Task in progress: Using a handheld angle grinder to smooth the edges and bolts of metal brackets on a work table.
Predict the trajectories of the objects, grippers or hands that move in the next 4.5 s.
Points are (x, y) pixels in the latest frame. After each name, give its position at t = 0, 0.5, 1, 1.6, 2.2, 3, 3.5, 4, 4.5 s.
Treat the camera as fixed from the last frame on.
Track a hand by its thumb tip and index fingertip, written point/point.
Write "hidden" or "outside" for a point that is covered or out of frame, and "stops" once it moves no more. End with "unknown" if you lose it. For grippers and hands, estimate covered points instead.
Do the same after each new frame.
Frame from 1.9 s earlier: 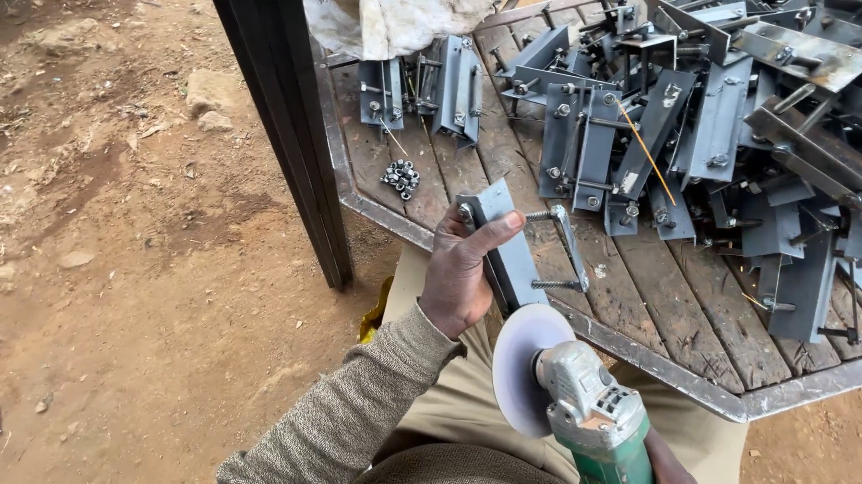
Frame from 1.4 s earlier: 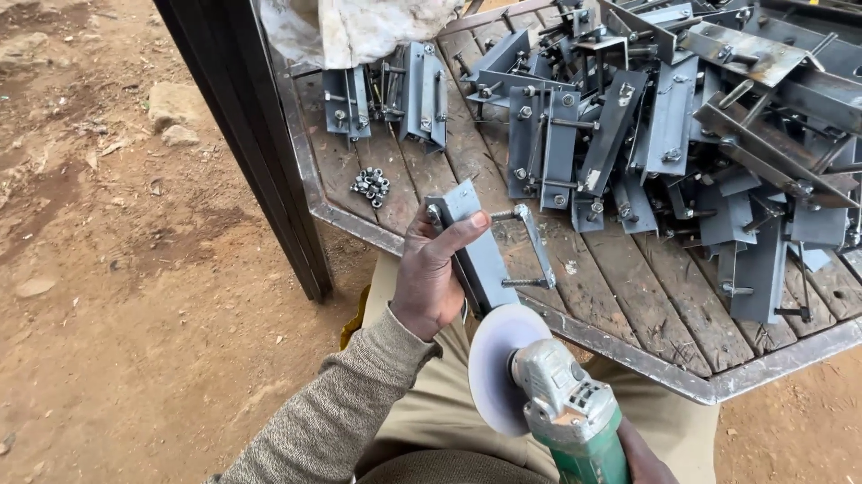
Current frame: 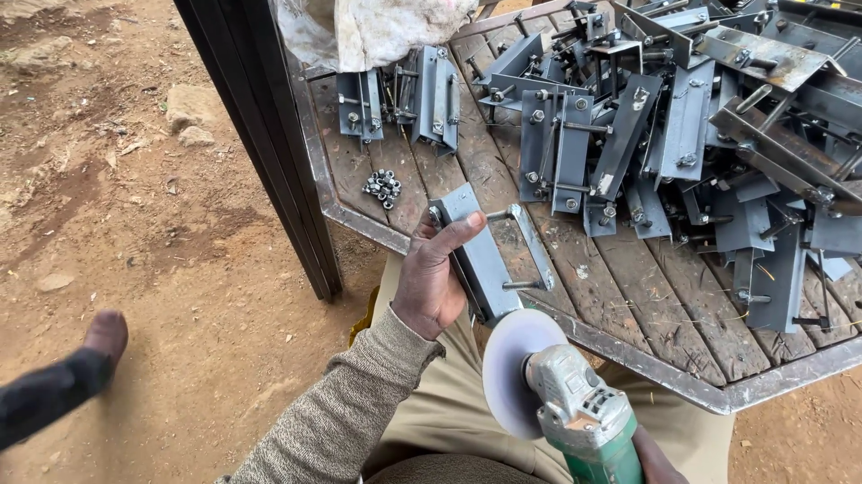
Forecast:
green angle grinder: hidden hidden (573, 402) (565, 399) (606, 391) (698, 308) (667, 310) (656, 322) (670, 332)
gray metal bracket with bolts: (481, 253) (468, 247) (474, 247) (477, 249) (479, 253) (504, 312) (515, 332) (512, 336) (511, 324)
left hand: (483, 219)/(461, 215) (465, 199)/(443, 201) (477, 216)/(452, 206) (480, 222)/(463, 206) (438, 217)/(450, 203) (502, 254)/(508, 254) (521, 273)/(529, 273) (520, 276)/(522, 275) (524, 275)/(539, 270)

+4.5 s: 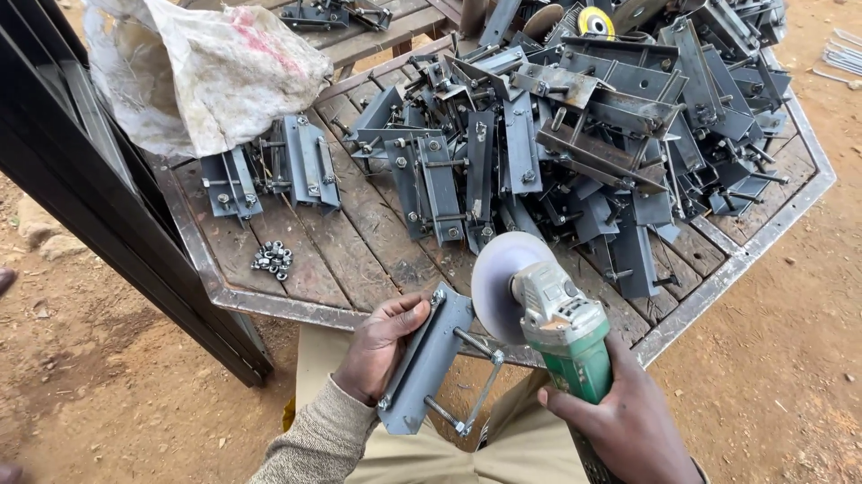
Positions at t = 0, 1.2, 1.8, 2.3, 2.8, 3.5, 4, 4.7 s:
green angle grinder: (560, 325) (563, 331) (550, 325) (541, 328) (542, 332) (560, 327) (550, 316) (595, 320)
left hand: (427, 309)/(441, 300) (422, 308)/(434, 313) (433, 316)/(444, 314) (432, 316)/(444, 313) (435, 317)/(447, 314) (432, 311)/(450, 310) (442, 311)/(458, 312) (424, 305)/(433, 301)
right hand: (543, 393)/(575, 321) (546, 397)/(581, 364) (539, 387)/(581, 367) (535, 392)/(580, 372) (534, 395)/(579, 378) (545, 389)/(592, 370) (542, 377)/(584, 348) (565, 386)/(598, 330)

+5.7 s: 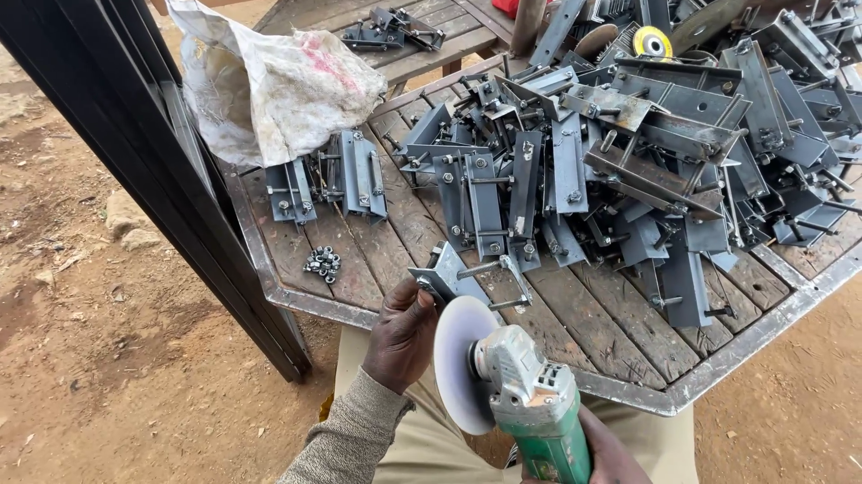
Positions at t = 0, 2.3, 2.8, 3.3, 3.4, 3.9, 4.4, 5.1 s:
green angle grinder: (531, 397) hidden hidden (529, 439) (528, 437) (539, 430) (543, 426) (560, 419)
gray metal bracket with bolts: (455, 280) (437, 291) (435, 287) (430, 287) (430, 287) (421, 286) (427, 288) (423, 298)
left hand: (427, 296)/(432, 276) (393, 263)/(400, 258) (394, 262)/(398, 257) (392, 259)/(387, 251) (391, 257)/(393, 249) (401, 252)/(397, 232) (411, 254)/(409, 238) (398, 265)/(399, 258)

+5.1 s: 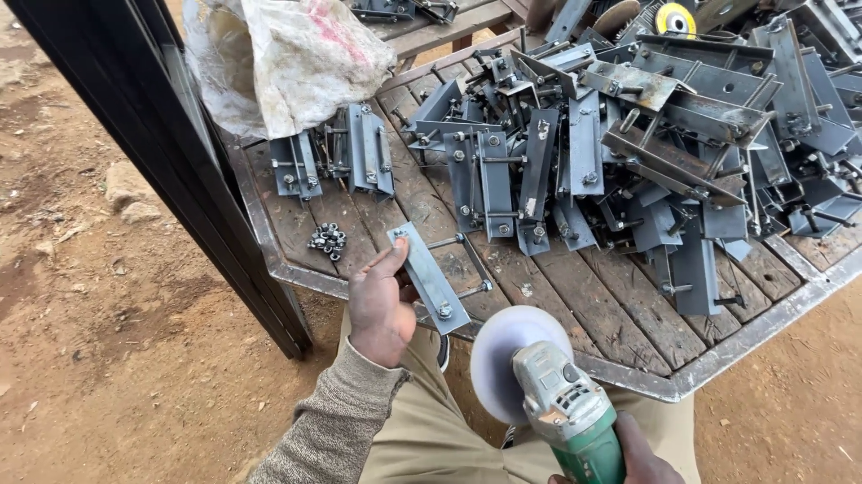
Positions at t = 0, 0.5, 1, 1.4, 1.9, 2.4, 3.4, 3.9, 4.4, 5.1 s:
green angle grinder: (563, 403) (567, 401) (571, 398) (601, 358) (606, 303) (605, 285) (571, 309) (587, 313) (602, 347) (589, 314)
gray metal bracket with bolts: (430, 278) (442, 289) (423, 275) (432, 262) stops
left hand: (406, 244)/(406, 237) (412, 249)/(416, 254) (393, 248)/(391, 248) (416, 235)/(404, 239) (561, 447)/(544, 367) (582, 459)/(557, 380) (594, 449)/(586, 441) (626, 431)/(574, 392) (681, 461)/(624, 405) (675, 396)/(648, 379)

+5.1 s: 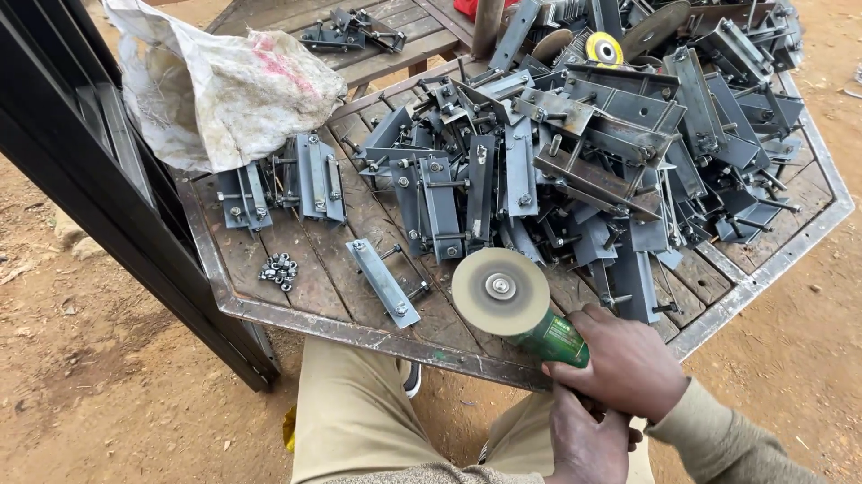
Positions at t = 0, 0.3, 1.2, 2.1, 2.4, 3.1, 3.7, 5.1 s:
green angle grinder: (539, 327) (549, 330) (546, 326) (554, 322) (556, 323) (549, 311) stops
gray metal bracket with bolts: (382, 284) (382, 284) (382, 284) (375, 293) (380, 298) (390, 308) (419, 158) (395, 13)
gray metal bracket with bolts: (330, 39) (330, 39) (330, 39) (330, 39) (330, 39) (330, 39) (330, 39) outside
left hand: (621, 402)/(597, 387) (603, 428)/(577, 379) (398, 340)/(400, 341) (352, 274)/(369, 272) (350, 269)/(383, 268) (350, 268)/(392, 261) (340, 34)/(379, 68) outside
right hand: (544, 370)/(574, 337) (552, 369)/(576, 337) (541, 361)/(579, 335) (551, 360)/(570, 318) (552, 362)/(572, 313) (408, 298)/(400, 297) (402, 121)/(418, 125) outside

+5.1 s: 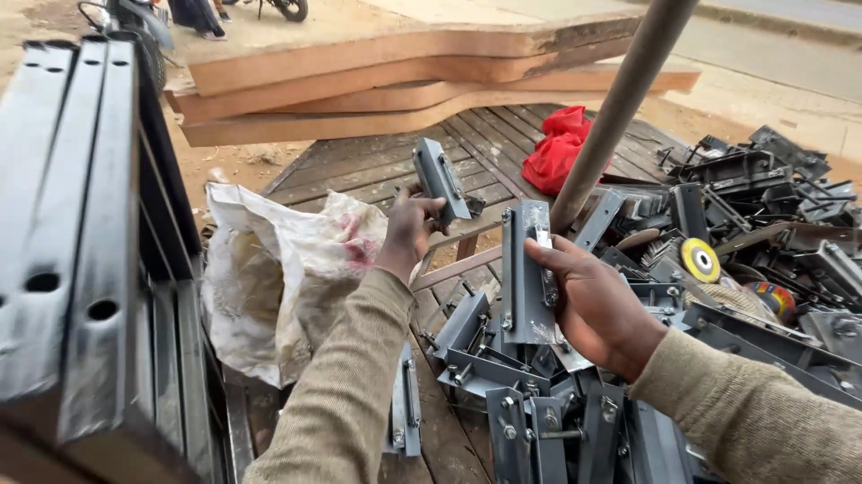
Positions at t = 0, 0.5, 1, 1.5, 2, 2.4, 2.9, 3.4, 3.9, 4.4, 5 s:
gray metal bracket with bolts: (531, 273) (555, 366) (586, 377) (538, 253) (516, 215) (529, 239) (555, 305) (553, 298) (556, 297) (556, 300) (615, 361)
gray metal bracket with bolts: (440, 181) (490, 355) (539, 382) (509, 256) (492, 217) (507, 254) (530, 306) (531, 297) (531, 298) (528, 298) (563, 337)
gray metal bracket with bolts: (423, 208) (423, 208) (423, 208) (423, 208) (422, 202) (485, 209) (517, 312) (512, 293) (518, 288) (515, 293) (557, 357)
dark metal bracket with bolts: (471, 204) (471, 204) (471, 204) (471, 204) (471, 204) (471, 204) (471, 204) (455, 196) (449, 203) (456, 181) (507, 327)
left hand: (447, 200)/(430, 185) (476, 354)/(479, 335) (577, 431)/(572, 393) (419, 200)/(412, 201) (417, 209)/(414, 207) (479, 232)/(478, 212) (474, 225)/(472, 228) (454, 213)/(454, 205) (448, 207)/(454, 202) (448, 178)/(453, 180) (502, 327)/(507, 300)
right hand: (528, 241)/(519, 238) (553, 321)/(519, 314) (545, 402)/(544, 381) (516, 220)/(517, 231) (503, 187)/(503, 198) (512, 186)/(502, 212) (539, 266)/(520, 281) (536, 258)/(509, 280) (543, 249)/(507, 276) (549, 247)/(519, 263) (598, 297)/(553, 336)

